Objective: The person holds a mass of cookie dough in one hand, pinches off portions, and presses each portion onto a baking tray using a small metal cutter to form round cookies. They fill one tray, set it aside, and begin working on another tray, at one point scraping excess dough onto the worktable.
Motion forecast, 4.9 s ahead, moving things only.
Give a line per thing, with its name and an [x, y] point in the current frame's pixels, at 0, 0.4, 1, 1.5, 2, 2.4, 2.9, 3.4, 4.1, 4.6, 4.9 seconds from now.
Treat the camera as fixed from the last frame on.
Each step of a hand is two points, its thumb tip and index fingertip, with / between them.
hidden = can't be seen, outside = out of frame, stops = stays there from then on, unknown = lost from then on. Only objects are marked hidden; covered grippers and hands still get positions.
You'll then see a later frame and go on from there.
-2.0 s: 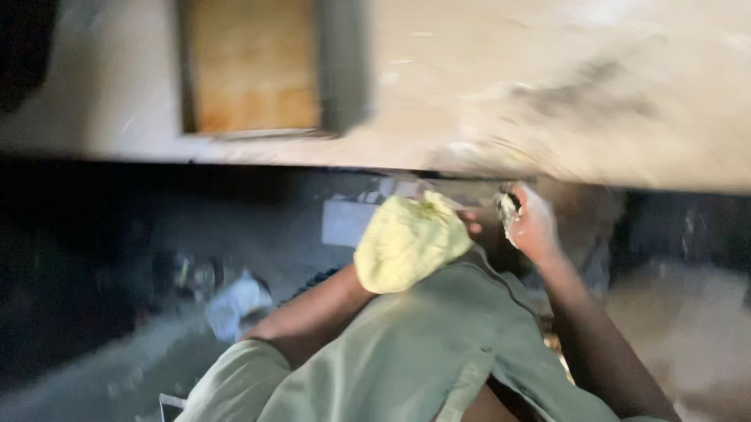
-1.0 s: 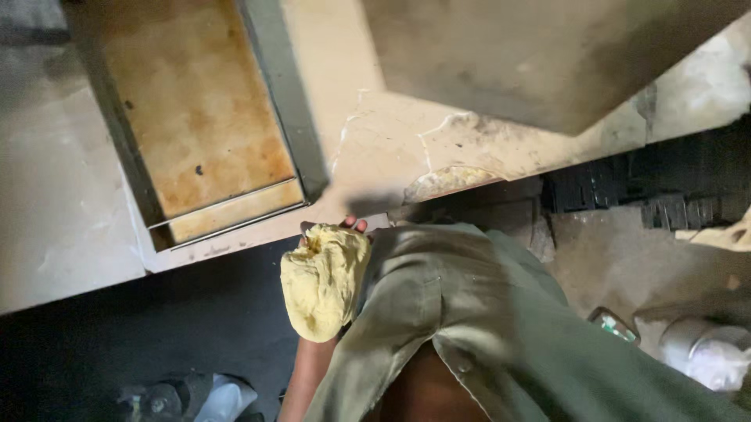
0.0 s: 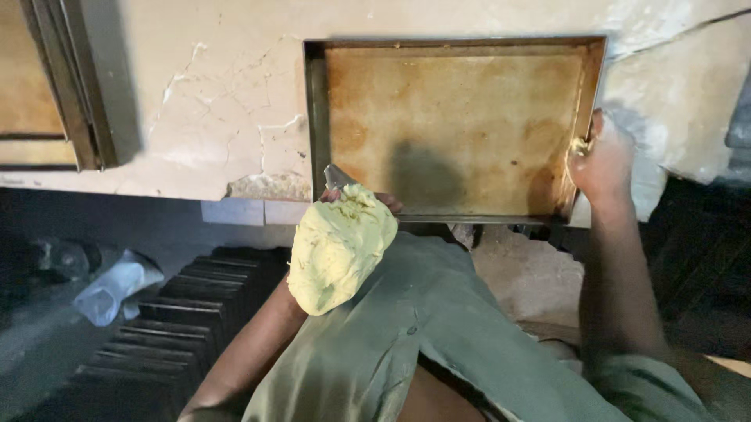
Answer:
mass of yellow cookie dough: [338, 247] [346, 204] [375, 187] [361, 205] [350, 234] [357, 258] [376, 240] [397, 176] [391, 226] [385, 248] [391, 268]
small conical metal cutter: [337, 178] [354, 140] [361, 128] [342, 148] [341, 180] [338, 206] [375, 175] [394, 114] [387, 167] [372, 196] [371, 212]
rectangular metal baking tray: [452, 129] [407, 150] stops
left hand: [331, 194]/[382, 197] [337, 147]/[384, 149] [363, 142]/[400, 137] [351, 166]/[386, 162] [344, 197]/[376, 193] [343, 217]/[371, 209] [368, 181]/[403, 185] [393, 121]/[424, 130] [387, 173]/[414, 181] [381, 206]/[409, 211] [381, 220]/[408, 220]
right hand: [576, 146]/[583, 136] [446, 174]/[430, 147] [385, 120]/[375, 113] [357, 146]/[354, 145] [363, 182]/[364, 180] [350, 201]/[352, 193] [388, 212]/[374, 160] [428, 119]/[421, 113] [410, 175]/[403, 162] [387, 198]/[400, 191] [376, 210]/[385, 202]

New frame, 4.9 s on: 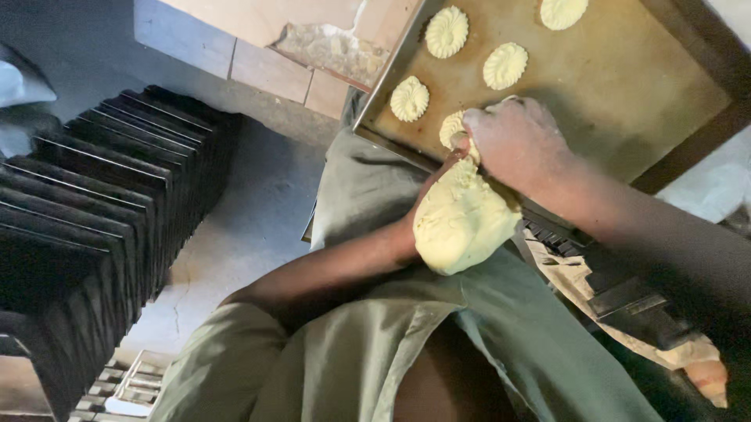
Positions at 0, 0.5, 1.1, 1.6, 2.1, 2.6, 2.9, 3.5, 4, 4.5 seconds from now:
mass of yellow cookie dough: [464, 219] [499, 198] [571, 155] [529, 190] [495, 219] [488, 230] [480, 249] [541, 220] [597, 188] [562, 201]
small conical metal cutter: [461, 141] [544, 110] [586, 74] [556, 117] [527, 151] [500, 162] [498, 180] [581, 148] [615, 114] [575, 135]
left hand: [473, 156]/[510, 170] [539, 125]/[573, 148] [606, 95]/[635, 120] [551, 140]/[577, 168] [523, 166]/[548, 191] [511, 180]/[538, 201] [499, 189]/[529, 208] [578, 152]/[603, 180] [622, 111]/[663, 135] [587, 157]/[607, 185]
right hand: [469, 140]/[484, 134] [580, 213]/[585, 144] [615, 97]/[626, 93] [576, 147]/[569, 128] [555, 190]/[541, 172] [510, 170]/[521, 163] [519, 197]/[521, 185] [593, 181]/[603, 163] [638, 130]/[637, 114] [610, 161]/[600, 147]

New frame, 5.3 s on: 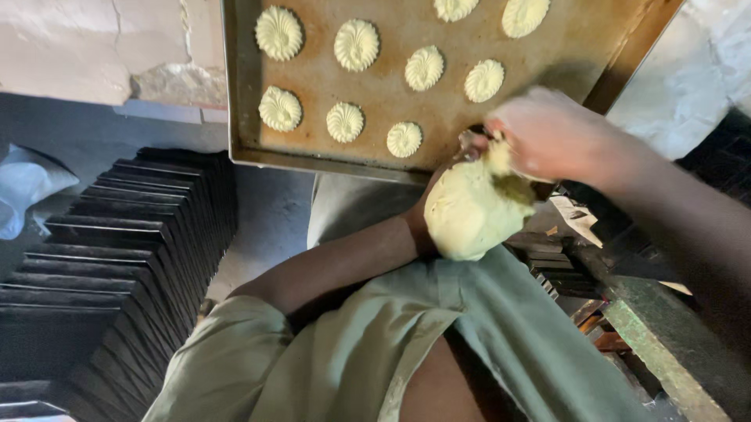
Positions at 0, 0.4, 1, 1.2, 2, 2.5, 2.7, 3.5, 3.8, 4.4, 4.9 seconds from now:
mass of yellow cookie dough: [474, 210] [465, 237] [511, 185] [533, 186] [549, 173] [536, 201] [528, 207] [504, 223] [515, 215] [593, 213] [371, 173]
small conical metal cutter: [469, 142] [467, 162] [540, 100] [556, 114] [569, 89] [541, 127] [534, 146] [517, 153] [529, 137] outside [612, 62]
left hand: [487, 165]/[518, 179] [472, 174]/[504, 179] [539, 111]/[581, 133] [559, 129]/[592, 155] [579, 107]/[608, 133] [556, 141]/[589, 162] [548, 159]/[580, 180] [516, 164]/[561, 171] [551, 179]/[580, 166] [655, 226]/[705, 190] [429, 225]/[462, 187]
right hand: [510, 151]/[507, 144] [497, 180]/[491, 157] [595, 192]/[607, 133] [584, 142]/[584, 116] [636, 117]/[585, 115] [550, 133]/[571, 127] [564, 160]/[564, 143] [541, 206]/[543, 170] [553, 233]/[567, 166] [625, 274]/outside [429, 216]/[462, 3]

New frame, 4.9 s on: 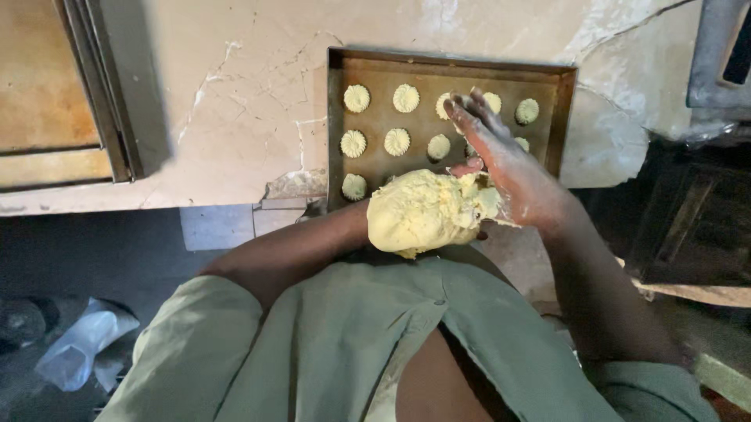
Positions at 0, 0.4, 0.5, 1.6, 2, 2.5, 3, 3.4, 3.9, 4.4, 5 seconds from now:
mass of yellow cookie dough: [422, 212] [432, 189] [441, 180] [407, 232] [456, 231] [479, 221] [459, 225] [467, 240] [417, 211] [397, 237] [417, 209]
small conical metal cutter: [539, 115] [483, 130] [482, 115] [407, 168] [464, 178] [455, 167] [463, 162] [483, 176] [440, 140] [451, 165] [444, 119]
left hand: [470, 235]/[484, 209] [490, 194]/[511, 162] [496, 162]/[512, 137] [405, 176]/[430, 166] [463, 189]/[490, 194] [478, 185]/[505, 187] [465, 171]/[487, 175] [482, 189]/[501, 188] [453, 187]/[471, 172] [456, 191]/[451, 149] [445, 142]/[472, 125]
right hand: [469, 221]/[457, 105] [506, 154]/[550, 89] [532, 132]/[554, 89] [476, 145]/[467, 109] [490, 186]/[478, 173] [464, 167]/[468, 159] [513, 202]/[484, 163] [561, 213]/[529, 193] [479, 194]/[464, 140] [478, 178]/[469, 91] [492, 82]/[508, 57]

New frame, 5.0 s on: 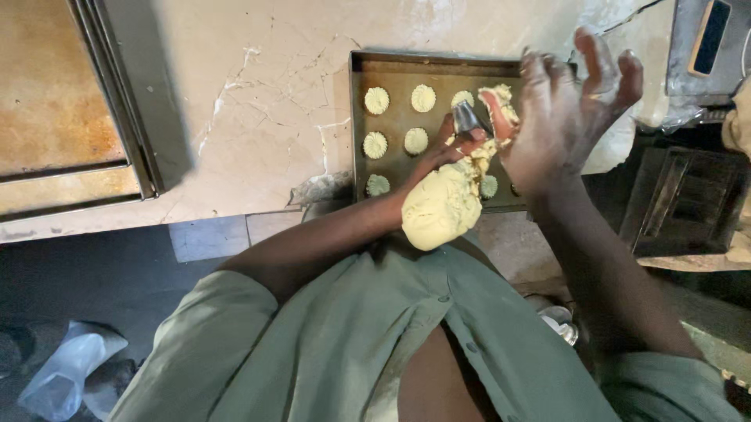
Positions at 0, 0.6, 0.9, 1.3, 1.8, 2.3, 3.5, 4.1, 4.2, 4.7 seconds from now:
mass of yellow cookie dough: [442, 205] [436, 207] [431, 181] [461, 210] [502, 204] [488, 201] [473, 306] [461, 311] [467, 315] [402, 256]
small conical metal cutter: [466, 118] [490, 155] [467, 121] [490, 139] [527, 141] [518, 150] [491, 289] [479, 290] [489, 292] [440, 214]
rectangular metal baking tray: [455, 136] [455, 136] [455, 136] [455, 136] [455, 136] [414, 137] [412, 367] [436, 344] [436, 344] hidden
left hand: [470, 140]/[490, 123] [472, 172]/[497, 183] [463, 131]/[498, 146] [485, 154]/[504, 161] [526, 157]/[539, 160] [513, 152]/[536, 158] [487, 292]/[470, 304] [479, 286]/[467, 304] [483, 291]/[479, 312] [428, 213]/[463, 232]
right hand: [526, 85]/[539, 61] [490, 202]/[507, 79] [507, 139]/[519, 98] [540, 85]/[511, 87] [550, 108]/[556, 97] [532, 158]/[537, 163] [419, 384]/[412, 367] [485, 293]/[476, 281] [511, 309]/[503, 286] [449, 287]/[469, 240]

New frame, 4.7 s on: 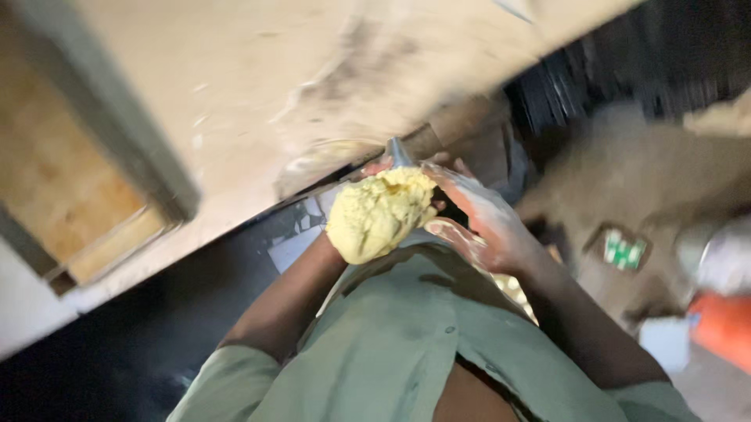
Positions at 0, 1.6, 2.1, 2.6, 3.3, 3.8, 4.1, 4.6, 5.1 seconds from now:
mass of yellow cookie dough: [375, 213] [208, 223] [281, 169] [381, 145] [381, 118] [386, 89] [398, 119] [407, 153] [437, 176]
small conical metal cutter: [399, 154] [183, 177] [257, 113] [345, 100] [349, 74] [342, 69] [349, 98] [369, 119] [384, 151]
metal baking tray with dark spots: [53, 164] hidden outside [436, 27] [381, 51] stops
left hand: [385, 159]/[436, 162] [176, 183]/[212, 156] [247, 121]/[288, 99] [348, 98]/[394, 82] [349, 78]/[386, 57] [356, 71]/[382, 40] [365, 96]/[389, 70] [376, 124]/[396, 101] [397, 148]/[409, 130]

